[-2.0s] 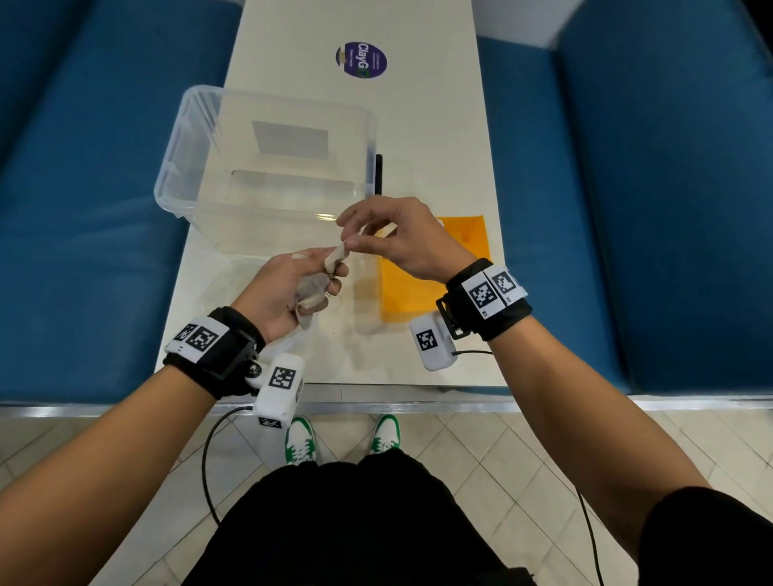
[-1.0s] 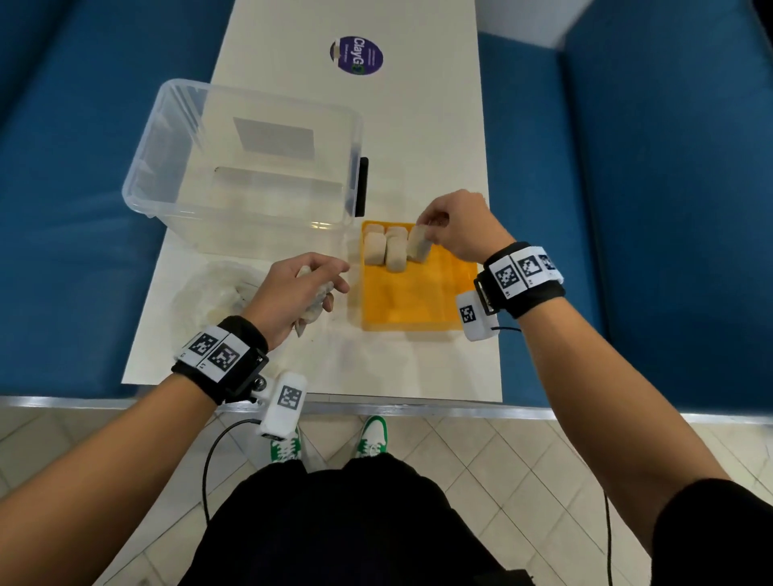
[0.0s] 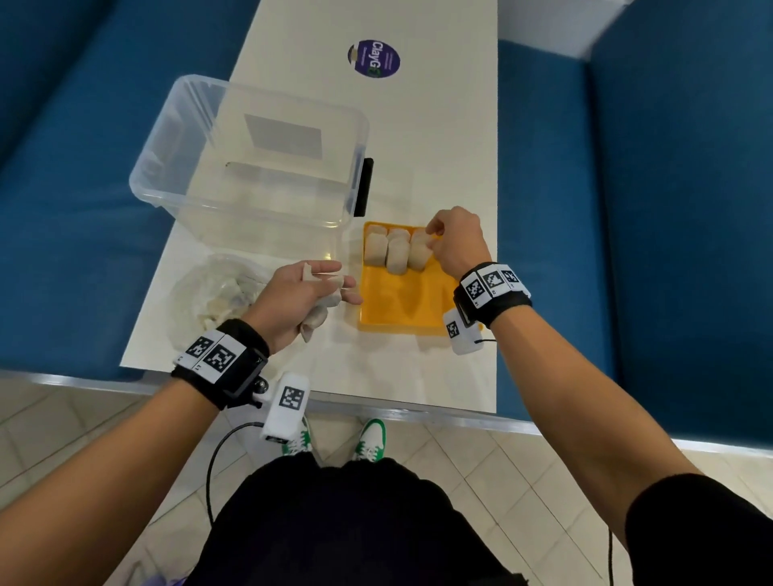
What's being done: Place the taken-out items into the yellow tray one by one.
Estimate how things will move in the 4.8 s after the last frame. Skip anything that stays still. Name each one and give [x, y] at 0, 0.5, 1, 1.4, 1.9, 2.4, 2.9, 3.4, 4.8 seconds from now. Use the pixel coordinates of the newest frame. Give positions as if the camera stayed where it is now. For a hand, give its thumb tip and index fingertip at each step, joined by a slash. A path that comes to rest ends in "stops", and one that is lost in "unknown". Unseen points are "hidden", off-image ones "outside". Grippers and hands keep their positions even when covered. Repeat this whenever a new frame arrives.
white tea bag: hidden hidden [333, 283] [323, 266] [337, 277] [337, 272] [347, 264] [360, 262] [443, 249]
bunch of white tea bags: [319, 307] [315, 305] [312, 312] [297, 311] [285, 331] [299, 331] [305, 324] [311, 316] [320, 302]
left hand: [335, 282]/[337, 274] [333, 264]/[343, 277] [333, 259]/[339, 280] [321, 268]/[327, 274] [325, 283]/[324, 276] [341, 293]/[335, 287] [338, 275]/[342, 286] [349, 275]/[349, 278] [330, 285]/[348, 266]
right hand: [438, 240]/[430, 235] [389, 244]/[387, 244] [343, 277]/[346, 267] [340, 261]/[349, 267] [344, 268]/[352, 274] [360, 264]/[353, 259] [357, 255]/[348, 243] [368, 248]/[370, 246] [455, 231]/[449, 235]

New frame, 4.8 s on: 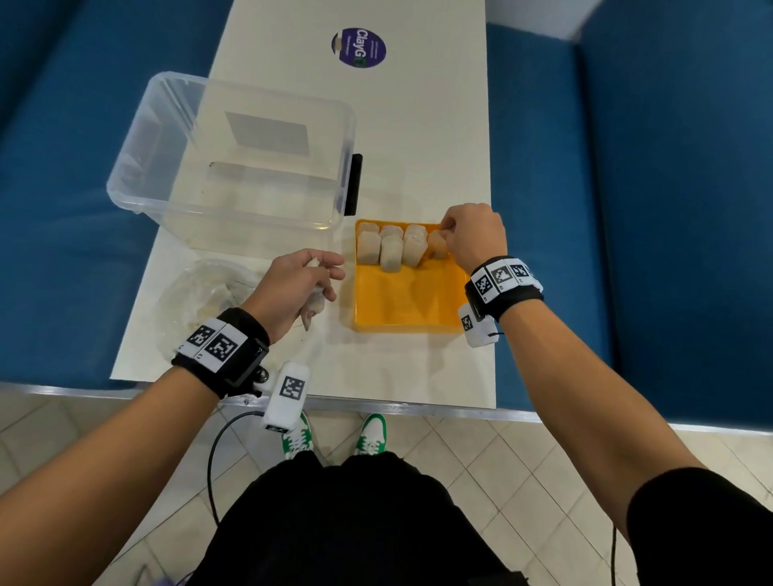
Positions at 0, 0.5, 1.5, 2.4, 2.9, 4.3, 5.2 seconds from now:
bunch of white tea bags: [313, 306] [312, 305] [328, 313] [331, 318] [327, 309] [319, 306] [319, 320]
left hand: [323, 287]/[340, 267] [324, 288]/[340, 268] [366, 273]/[366, 284] [354, 281]/[367, 288] [348, 267]/[356, 276] [353, 268]/[338, 248] [354, 279]/[361, 276]
right hand: [449, 226]/[443, 230] [446, 226]/[445, 226] [354, 252]/[362, 253] [384, 232]/[378, 235] [385, 236]/[383, 230] [357, 243]/[363, 251] [361, 245]/[359, 244]

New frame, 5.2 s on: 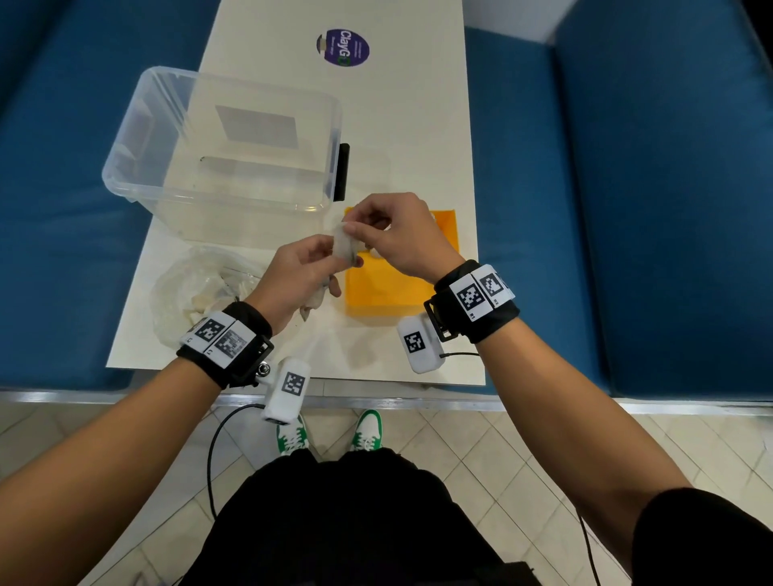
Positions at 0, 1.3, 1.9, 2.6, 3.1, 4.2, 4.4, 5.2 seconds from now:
white tea bag: [344, 245] [422, 237] [419, 232] [420, 225] stops
white tea bag: hidden hidden hidden [331, 253] [323, 244] [333, 239] [358, 238] [420, 244]
bunch of white tea bags: [313, 297] [298, 304] [302, 298] [302, 296] [293, 302] [294, 303] stops
left hand: [345, 256]/[351, 255] [322, 271]/[330, 264] [305, 274]/[322, 257] [327, 240]/[332, 258] [328, 250]/[333, 252] [337, 259]/[336, 258] [343, 261]/[346, 264] [326, 267]/[334, 270]
right hand: [350, 224]/[349, 224] [430, 222]/[425, 227] [434, 211]/[428, 214] [332, 277]/[331, 248] [334, 237]/[342, 237] [341, 228]/[342, 229] [365, 218]/[364, 218] [424, 234]/[424, 233]

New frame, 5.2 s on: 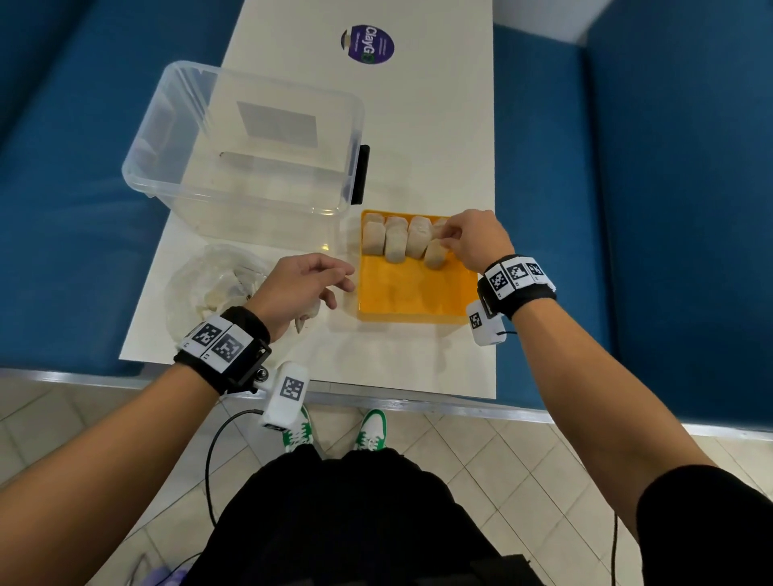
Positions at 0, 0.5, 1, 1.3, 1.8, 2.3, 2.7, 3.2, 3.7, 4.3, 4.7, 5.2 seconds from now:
white tea bag: hidden hidden [331, 296] [341, 291] [343, 270] [344, 269] [333, 259] [339, 260] [331, 260] [342, 246] [388, 229] [458, 244]
left hand: [340, 272]/[348, 275] [333, 275]/[343, 273] [330, 290]/[345, 256] [343, 276]/[340, 248] [342, 265]/[346, 263] [339, 259]/[321, 233] [330, 253]/[326, 243] [327, 249]/[332, 239] [331, 257]/[340, 252] [348, 264]/[348, 255] [352, 272]/[348, 253] [341, 274]/[348, 268]
right hand: [441, 241]/[441, 240] [449, 225]/[446, 228] [398, 222]/[398, 223] [338, 275]/[343, 266] [345, 252]/[351, 251] [342, 253]/[344, 252] [337, 242]/[345, 246] [352, 242]/[342, 227] [343, 242]/[339, 236] [354, 231]/[350, 232] [394, 214]/[393, 213] [463, 230]/[463, 233]

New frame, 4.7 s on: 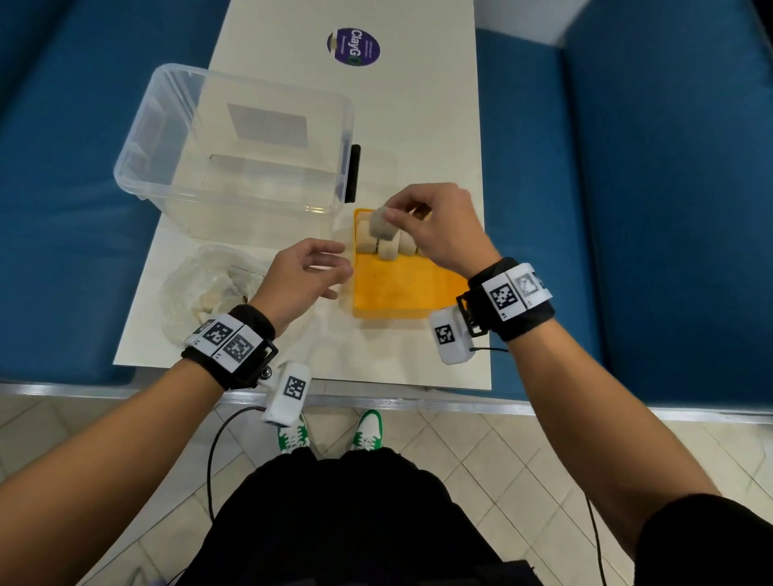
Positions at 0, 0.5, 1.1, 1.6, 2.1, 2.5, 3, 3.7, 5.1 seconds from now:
white tea bag: [383, 225] [450, 240] [448, 238] [449, 234] [449, 236] [449, 233] stops
clear plastic bag of tea bags: [209, 290] [209, 290] [209, 290] [209, 290] [209, 290] [209, 290] [209, 290] [209, 290] [214, 349]
left hand: [348, 268]/[343, 250] [337, 271]/[344, 265] [325, 267]/[334, 261] [325, 264]/[334, 259] [324, 265]/[333, 261] [323, 266]/[333, 262] [325, 267]/[334, 263] [317, 262]/[324, 265] [238, 321]/[229, 316]
right hand: [388, 210]/[387, 209] [455, 226]/[454, 228] [458, 221]/[454, 219] [454, 217]/[455, 209] [464, 214]/[460, 218] [459, 217]/[456, 215] [456, 214]/[457, 208] [455, 210]/[453, 203] [247, 307]/[251, 308]

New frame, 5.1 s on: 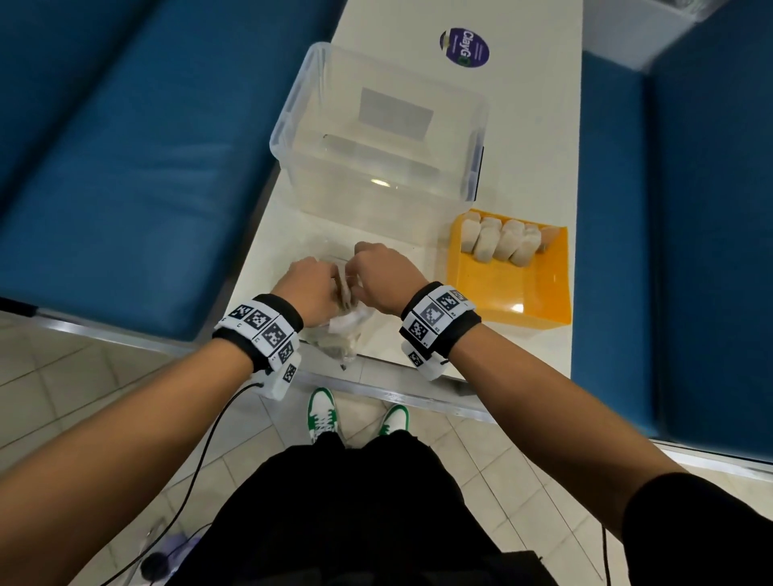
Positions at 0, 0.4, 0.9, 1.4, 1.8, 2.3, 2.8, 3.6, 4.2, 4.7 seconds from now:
white tea bag: hidden hidden hidden hidden hidden hidden [365, 247] [487, 247] [529, 247] [578, 224]
bunch of white tea bags: hidden hidden [357, 283] [357, 252] [338, 263] [337, 263] [338, 271] [454, 264] [488, 270] [463, 271]
clear plastic bag of tea bags: [339, 321] [356, 311] [355, 312] [367, 299] stops
left hand: [344, 298]/[337, 292] [348, 272]/[352, 266] [357, 298]/[344, 287] [360, 262]/[361, 253] [337, 243]/[353, 243] [332, 232]/[348, 244] [356, 253]/[365, 254] [480, 249]/[476, 250] [529, 260]/[512, 266] [486, 274]/[484, 274]
right hand: [359, 286]/[359, 288] [359, 283]/[369, 267] [378, 274]/[372, 269] [378, 237]/[377, 234] [339, 274]/[335, 253] [366, 250]/[364, 234] [377, 237]/[379, 235] [499, 222]/[496, 222] [547, 229]/[543, 230] [589, 208]/[586, 207]

